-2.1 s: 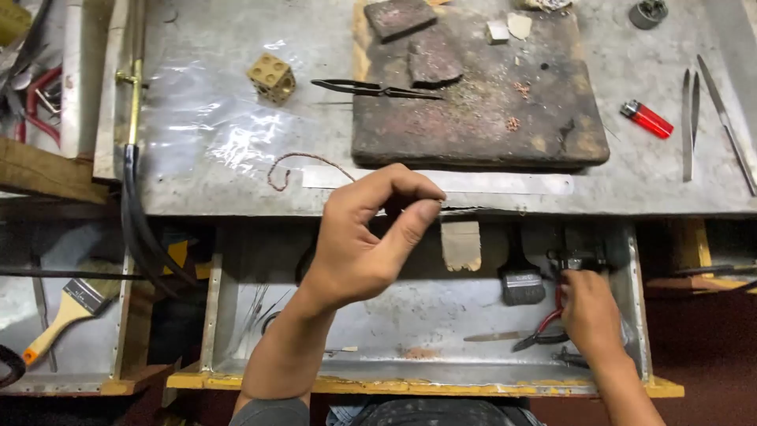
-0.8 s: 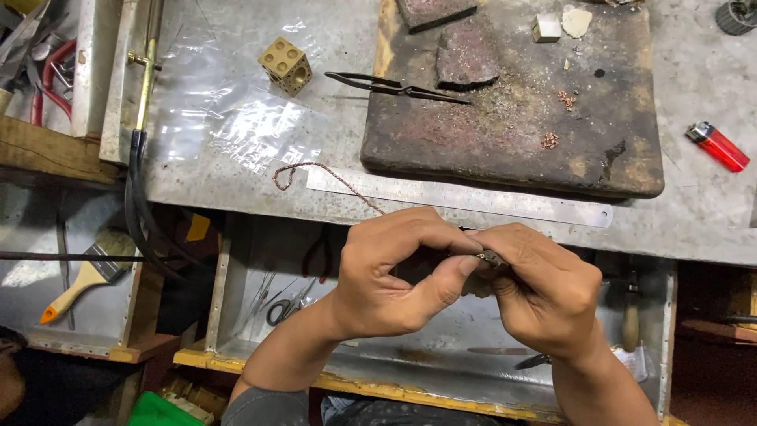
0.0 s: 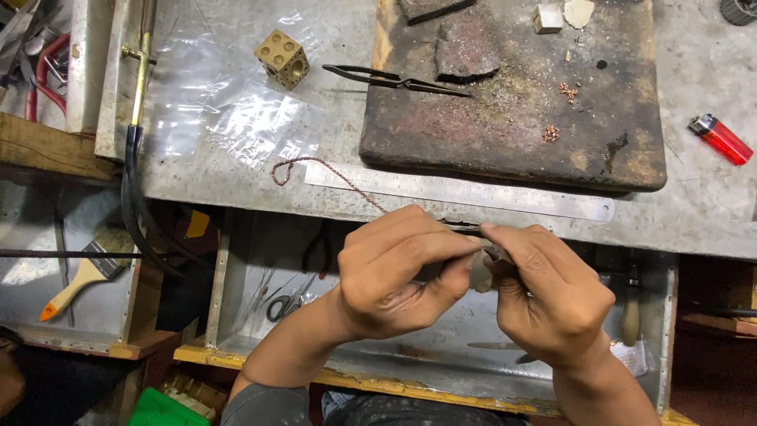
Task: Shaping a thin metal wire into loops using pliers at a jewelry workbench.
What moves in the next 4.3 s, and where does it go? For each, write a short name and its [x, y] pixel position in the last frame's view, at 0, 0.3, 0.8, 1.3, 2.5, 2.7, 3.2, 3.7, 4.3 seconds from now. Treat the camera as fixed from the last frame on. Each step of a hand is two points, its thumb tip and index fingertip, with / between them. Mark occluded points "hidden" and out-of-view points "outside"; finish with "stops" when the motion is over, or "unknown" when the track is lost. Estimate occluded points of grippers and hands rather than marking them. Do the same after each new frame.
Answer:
thin twisted copper wire chain: [357, 191] [303, 163] [368, 197] [395, 214] [375, 216] [376, 217] [377, 225] stops
red-handled flat-nose pliers: [499, 256] [507, 252] [526, 242] [546, 236] [508, 296] [499, 301] [495, 316] [490, 326] [492, 305]
red-handled needle-nose pliers: [526, 359] [526, 359] [526, 359] [526, 359] [375, 329] [404, 319] [414, 335] [414, 334] [396, 332]
left hand: [472, 257]/[475, 244] [431, 244]/[423, 212] [335, 262]/[320, 268] [525, 341]/[515, 340] [376, 357]/[363, 361] [362, 326]/[399, 305] [376, 334]/[419, 322] [370, 336]/[416, 319] [398, 330]/[417, 313]
right hand: [515, 246]/[489, 228] [519, 243]/[493, 224] [508, 221]/[498, 208] [533, 233]/[526, 213] [543, 269]/[492, 267] [542, 275]/[484, 272] [529, 287]/[482, 278] [518, 298]/[475, 288] [535, 275]/[485, 266]

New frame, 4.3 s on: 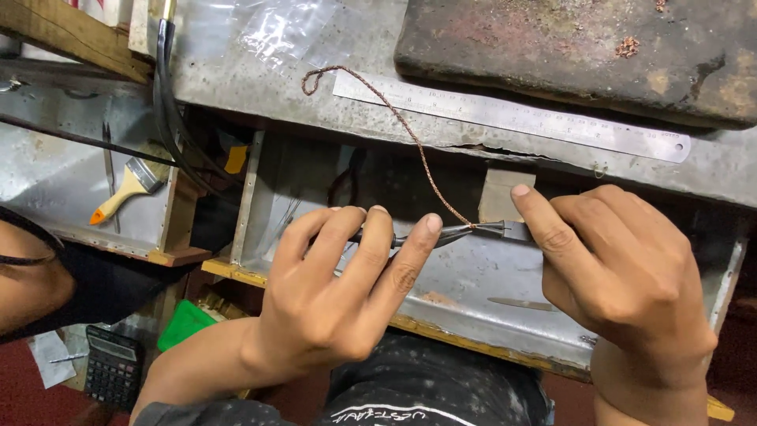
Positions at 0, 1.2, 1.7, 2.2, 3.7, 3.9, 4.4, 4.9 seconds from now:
red-handled flat-nose pliers: [519, 231] [519, 225] [519, 225] [519, 224] [547, 226] stops
red-handled needle-nose pliers: [408, 240] [407, 233] [408, 233] [406, 232] [457, 221] stops
left hand: [411, 236]/[433, 219] [412, 237]/[435, 209] [418, 232]/[437, 208] [413, 230]/[436, 206] [451, 220]/[498, 197] stops
right hand: [575, 201]/[518, 188] [579, 204]/[520, 183] [577, 204]/[519, 184] [587, 204]/[521, 183] [596, 223]/[547, 197] [598, 222]/[547, 196] [587, 218]/[547, 199] [574, 210]/[545, 197]

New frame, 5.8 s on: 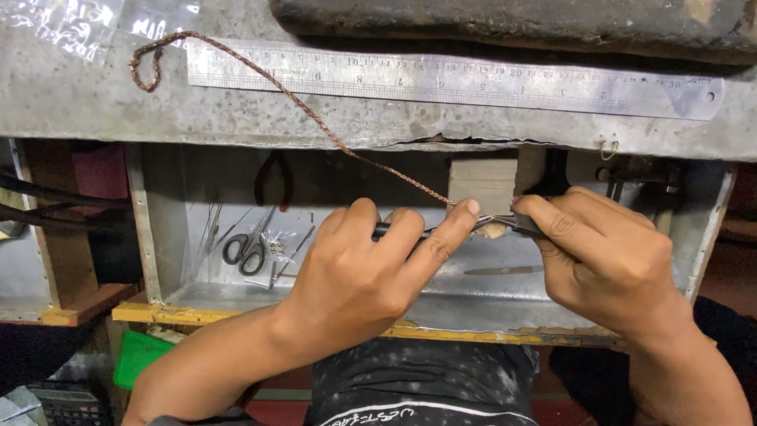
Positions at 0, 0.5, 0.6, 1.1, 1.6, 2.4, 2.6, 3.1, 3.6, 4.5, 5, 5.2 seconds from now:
thin twisted copper wire chain: [307, 111] [308, 111] [307, 112] [308, 112] [305, 115] [302, 109] [308, 114] [312, 112] [300, 155] [327, 257] [475, 347] [476, 348]
red-handled flat-nose pliers: [525, 225] [525, 222] [526, 221] [526, 221] [575, 217] [584, 255] [542, 245] [542, 221] [545, 312] [525, 377] [533, 362] [538, 357]
red-handled needle-nose pliers: [423, 233] [424, 231] [424, 231] [421, 230] [420, 229] [433, 224] [433, 227] [391, 232] [429, 319] [406, 328] [420, 315] [425, 316]
left hand: [414, 219]/[474, 200] [403, 225]/[474, 202] [401, 226]/[472, 202] [416, 230]/[472, 201] [415, 229]/[469, 202] [425, 234]/[471, 204] [427, 231]/[467, 201] [379, 236]/[432, 225] [436, 329]/[485, 327] [449, 380]/[454, 347] [460, 368]/[472, 336] [461, 367]/[473, 338]
right hand: [552, 208]/[518, 206] [541, 210]/[517, 205] [543, 208]/[518, 201] [519, 212]/[514, 202] [631, 214]/[578, 189] [536, 245]/[535, 234] [492, 231]/[502, 208] [497, 206]/[495, 202] [488, 305]/[478, 295] [473, 349]/[476, 333] [483, 334]/[490, 331] [493, 341]/[489, 323]

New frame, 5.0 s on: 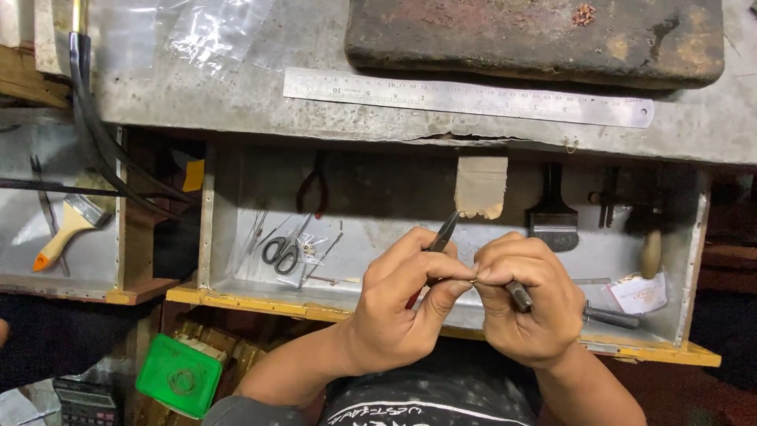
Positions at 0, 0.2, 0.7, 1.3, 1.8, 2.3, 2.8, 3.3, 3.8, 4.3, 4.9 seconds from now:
thin twisted copper wire chain: [474, 280] [475, 280] [462, 266] [464, 260] [471, 258] [470, 263] [483, 247] [497, 229] [494, 225] [494, 218] [492, 216]
red-handled flat-nose pliers: [519, 296] [522, 291] [478, 269] [477, 271] [483, 268] [489, 282] [493, 272] [518, 256] stops
red-handled needle-nose pliers: [434, 250] [437, 249] [418, 241] [419, 252] [430, 244] [431, 234] [428, 219] [452, 233] [453, 237] [451, 230] [451, 229]
left hand: [462, 283]/[471, 268] [463, 281]/[472, 268] [448, 265]/[457, 255] [456, 263]/[456, 254] [462, 265]/[462, 253] [458, 263]/[464, 251] [456, 258]/[458, 223] [460, 234]/[481, 227] [457, 231]/[483, 232] [458, 227]/[479, 222] [464, 230]/[479, 221]
right hand: [481, 276]/[486, 277] [488, 277]/[486, 272] [491, 255]/[469, 235] [465, 260]/[465, 235] [478, 254]/[473, 233] [467, 268]/[458, 256] [473, 267]/[465, 251] [496, 251]/[497, 227] [497, 249]/[498, 224] stops

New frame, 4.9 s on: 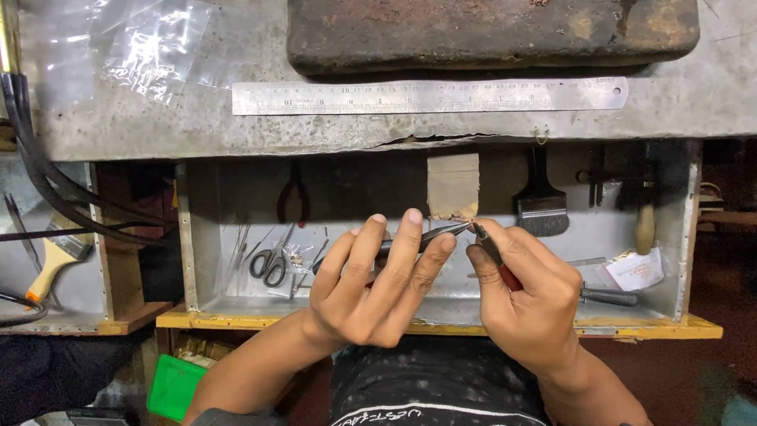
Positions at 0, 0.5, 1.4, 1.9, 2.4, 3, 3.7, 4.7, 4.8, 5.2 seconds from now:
thin twisted copper wire chain: [466, 220] [465, 220] [461, 219] [461, 217] [460, 219] [442, 228] [463, 247] hidden hidden hidden
red-handled flat-nose pliers: [497, 258] [495, 256] [494, 258] [493, 255] [491, 255] [485, 263] [482, 279] [614, 94] [621, 61] [692, 84]
red-handled needle-nose pliers: [421, 241] [422, 241] [416, 243] [389, 249] [384, 249] [397, 255] [381, 245] [345, 280] [360, 283] [369, 254]
left hand: [435, 241]/[448, 231] [437, 239]/[451, 232] [422, 238]/[451, 236] [376, 233]/[447, 236] [421, 243]/[453, 231] [423, 262]/[437, 240] [460, 282]/[447, 232] [424, 273]/[422, 262] [426, 273]/[425, 262] [425, 256]/[426, 250]
right hand: [476, 247]/[473, 220] [476, 245]/[476, 221] [475, 246]/[473, 222] [476, 245]/[474, 221] [474, 245]/[479, 223] [465, 247]/[466, 227] [486, 265]/[464, 241] [663, 105]/[625, 76] [687, 71]/[642, 38] [683, 81]/[695, 30]

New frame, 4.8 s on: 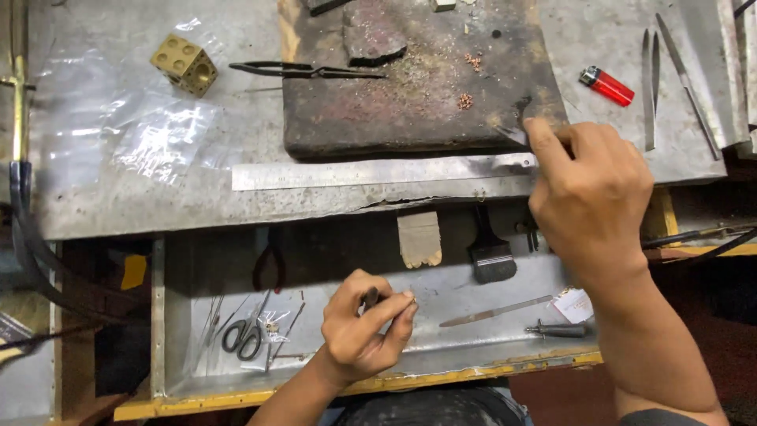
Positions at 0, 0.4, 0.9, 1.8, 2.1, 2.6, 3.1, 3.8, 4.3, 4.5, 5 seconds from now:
thin twisted copper wire chain: hidden hidden hidden [419, 307] [420, 274] [422, 216] [296, 167] stops
red-handled flat-nose pliers: [523, 138] [567, 154] [446, 317] [478, 322] [503, 319] [579, 238] [494, 247] [516, 288] stops
red-handled needle-nose pliers: [369, 301] [368, 288] [394, 283] [263, 303] stops
left hand: [410, 304]/[408, 295] [405, 294]/[405, 289] [412, 308]/[422, 300] [399, 318]/[384, 273] [473, 353]/[472, 342] [242, 190]/[248, 214] [258, 216]/[243, 202] [288, 216]/[295, 211] [321, 251]/[315, 249] [421, 332]/[412, 316] [434, 328]/[433, 321]
right hand: [566, 144]/[534, 124] [564, 150]/[563, 120] [422, 319]/[416, 302] [442, 321]/[444, 318] [478, 330]/[477, 341] [561, 213]/[550, 226] [489, 257]/[492, 241] [485, 50]/[474, 49] [533, 119]/[517, 144] [444, 320]/[441, 322] [439, 314]/[433, 318]

